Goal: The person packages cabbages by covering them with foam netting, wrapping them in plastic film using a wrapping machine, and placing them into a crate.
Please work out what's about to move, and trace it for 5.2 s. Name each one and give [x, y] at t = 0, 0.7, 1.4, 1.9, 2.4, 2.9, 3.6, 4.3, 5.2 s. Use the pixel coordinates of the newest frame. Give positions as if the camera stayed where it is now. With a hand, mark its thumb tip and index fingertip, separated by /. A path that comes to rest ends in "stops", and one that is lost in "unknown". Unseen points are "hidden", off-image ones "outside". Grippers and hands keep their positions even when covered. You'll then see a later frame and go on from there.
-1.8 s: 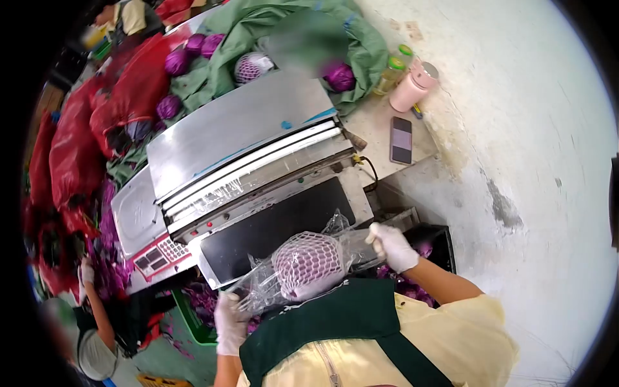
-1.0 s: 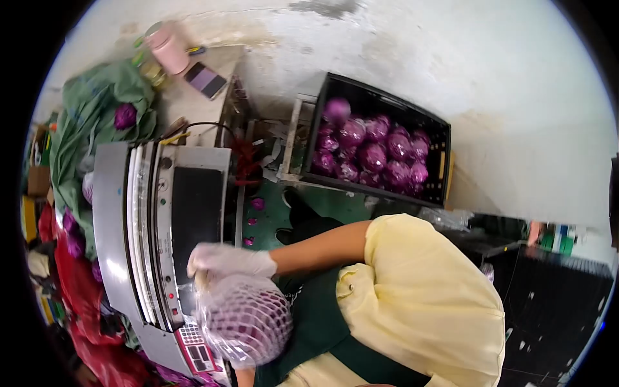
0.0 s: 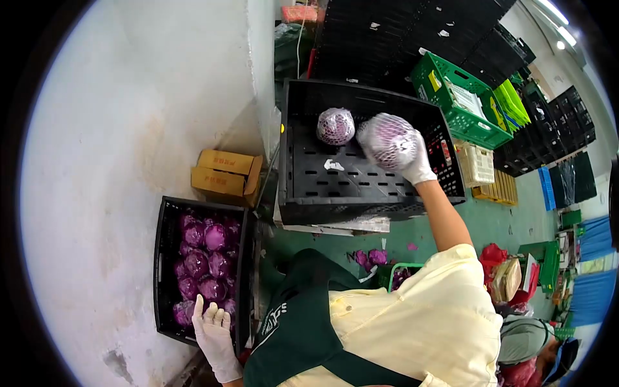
film-wrapped netted purple cabbage: [389, 141] [388, 139] [367, 117] stops
left hand: [192, 316]/[196, 298] [211, 274]/[216, 262] [209, 318]/[207, 302] outside outside unknown
right hand: [412, 132]/[394, 129] [406, 128]/[392, 134] [304, 106]/[302, 93] [182, 383]/[180, 383] outside unknown

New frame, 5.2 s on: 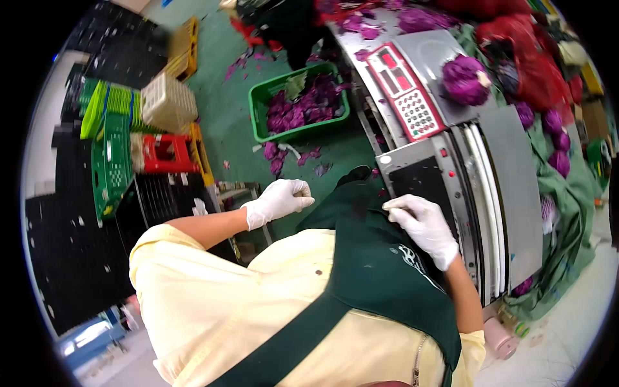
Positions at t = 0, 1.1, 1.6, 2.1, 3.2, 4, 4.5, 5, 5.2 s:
left hand: [312, 204]/[305, 204] [320, 211]/[320, 200] [323, 231]/[320, 210] [292, 217]/[297, 212] [302, 237]/[302, 237] [317, 201]/[312, 202] [334, 196]/[336, 187] [344, 216]/[346, 207] [355, 211]/[362, 204]
right hand: [396, 214]/[392, 210] [328, 210]/[331, 208] [325, 218]/[328, 217] [319, 228]/[321, 225] [326, 230]/[325, 229] [328, 234]/[327, 233] [434, 251]/[430, 245] [399, 249]/[397, 242] [389, 254]/[394, 231]

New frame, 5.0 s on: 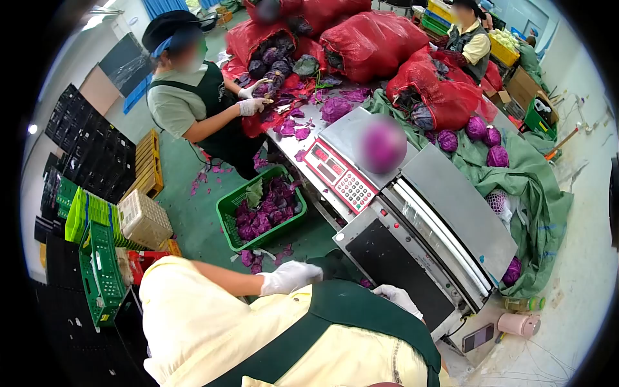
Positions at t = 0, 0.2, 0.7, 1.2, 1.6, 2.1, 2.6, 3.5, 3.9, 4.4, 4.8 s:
white foam net sleeve: hidden hidden hidden hidden hidden hidden hidden hidden hidden [528, 236] [548, 252]
green woven tarp: [522, 189] [522, 189] [522, 189] [522, 189] [522, 189] [522, 189] [532, 195] [508, 193] [512, 188] [518, 182] [518, 182]
left hand: [317, 288]/[317, 282] [325, 283]/[330, 276] [336, 280]/[346, 277] [296, 267]/[301, 257] [330, 123]/[331, 119] [408, 134]/[413, 125] [408, 143]/[412, 139] [408, 140]/[408, 137] [408, 143]/[408, 138] [407, 138]/[404, 132] [347, 163]/[349, 159]
right hand: [372, 299]/[370, 295] [363, 305]/[361, 287] [363, 307]/[363, 295] [406, 257]/[401, 248] [425, 217]/[422, 213] [497, 253]/[497, 247] [529, 248]/[526, 246] [519, 220]/[520, 219] [525, 229]/[524, 224] [534, 233]/[541, 229] [562, 232]/[563, 228]

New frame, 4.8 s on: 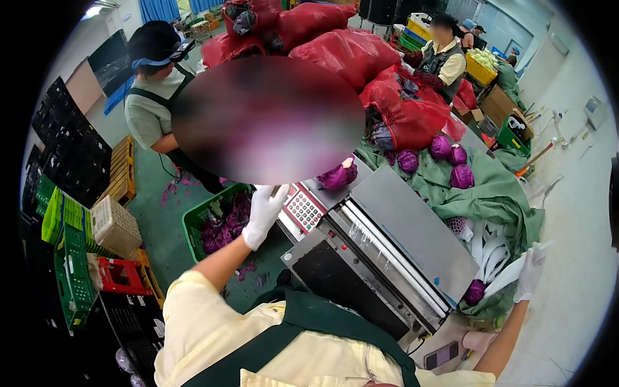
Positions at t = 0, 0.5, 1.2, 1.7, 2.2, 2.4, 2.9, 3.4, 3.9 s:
large purple cabbage: [337, 171] [337, 171] [337, 171] [337, 171] [337, 171] [337, 171] [334, 169] [283, 180] [291, 174]
white foam net sleeve: [513, 272] [370, 277] [348, 261] [272, 221] [268, 206] [334, 206] [336, 164] [289, 185] [293, 180]
left hand: [289, 186]/[293, 181] [351, 242]/[354, 233] [333, 220]/[339, 208] [322, 191]/[323, 186] [317, 180]/[319, 179] [313, 209]/[323, 211] [307, 154]/[304, 156] [279, 155]/[303, 167] [281, 152]/[304, 157]
right hand: [528, 251]/[530, 247] [360, 271]/[359, 277] [348, 243]/[348, 246] [323, 197]/[330, 188] [323, 198]/[321, 199] [359, 200]/[350, 202] [357, 149]/[360, 162] [322, 153]/[309, 162] [317, 180]/[316, 180]

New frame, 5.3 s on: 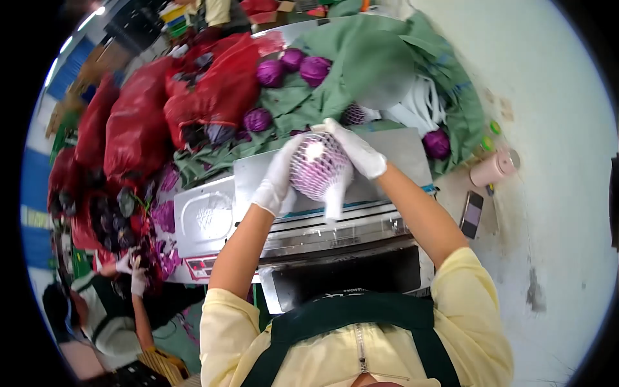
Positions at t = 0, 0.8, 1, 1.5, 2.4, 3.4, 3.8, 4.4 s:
large purple cabbage: [319, 166] [330, 183] [330, 183] [326, 179] [362, 289] [378, 327] [285, 377] outside
white foam net sleeve: [322, 170] [333, 187] [333, 187] [329, 179] [362, 288] [378, 327] [285, 378] outside
clear plastic film sheet: hidden [342, 235] [341, 235] [329, 170] [361, 290] [373, 329] [284, 386] outside
left hand: [299, 137]/[314, 140] [271, 248]/[284, 227] [288, 243]/[291, 235] [314, 206]/[303, 146] [314, 318]/[318, 316] [362, 304]/[369, 297] outside/[256, 372] outside
right hand: [326, 125]/[315, 131] [414, 218]/[401, 211] [399, 229]/[399, 226] [369, 149]/[348, 125] [408, 295]/[389, 299] [349, 313]/[342, 313] outside/[252, 385] outside

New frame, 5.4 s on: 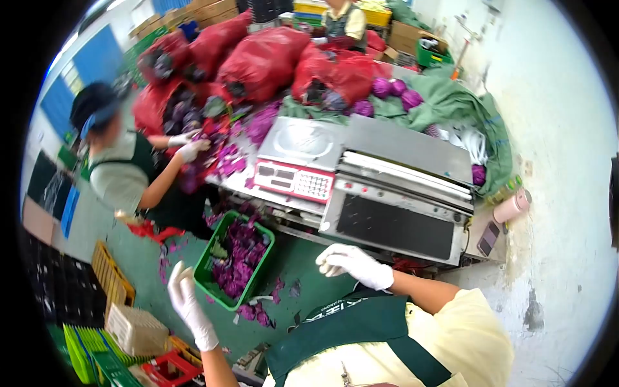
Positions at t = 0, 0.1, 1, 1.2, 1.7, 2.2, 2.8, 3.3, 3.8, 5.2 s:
purple cabbage in white foam net: [434, 132] [434, 132] [434, 132] [435, 132] [454, 103] [416, 140] [418, 150] [422, 145] [422, 145] [417, 225]
clear plastic film sheet: hidden hidden hidden hidden hidden hidden hidden [415, 181] [442, 135] [418, 227]
left hand: [184, 278]/[179, 267] [240, 222]/[237, 209] [430, 122]/[426, 117] [434, 117]/[424, 123] [441, 87]/[441, 100] [422, 116]/[423, 123] [414, 122]/[416, 127] [361, 163]/[382, 154] [396, 115]/[394, 118] [376, 207]/[381, 220]
right hand: [329, 258]/[321, 262] [379, 228]/[369, 232] [479, 135]/[473, 134] [449, 135]/[444, 133] [473, 100]/[467, 96] [436, 141]/[428, 142] [439, 145]/[430, 143] [463, 196]/[453, 182] [484, 145]/[484, 143] [462, 241]/[455, 249]

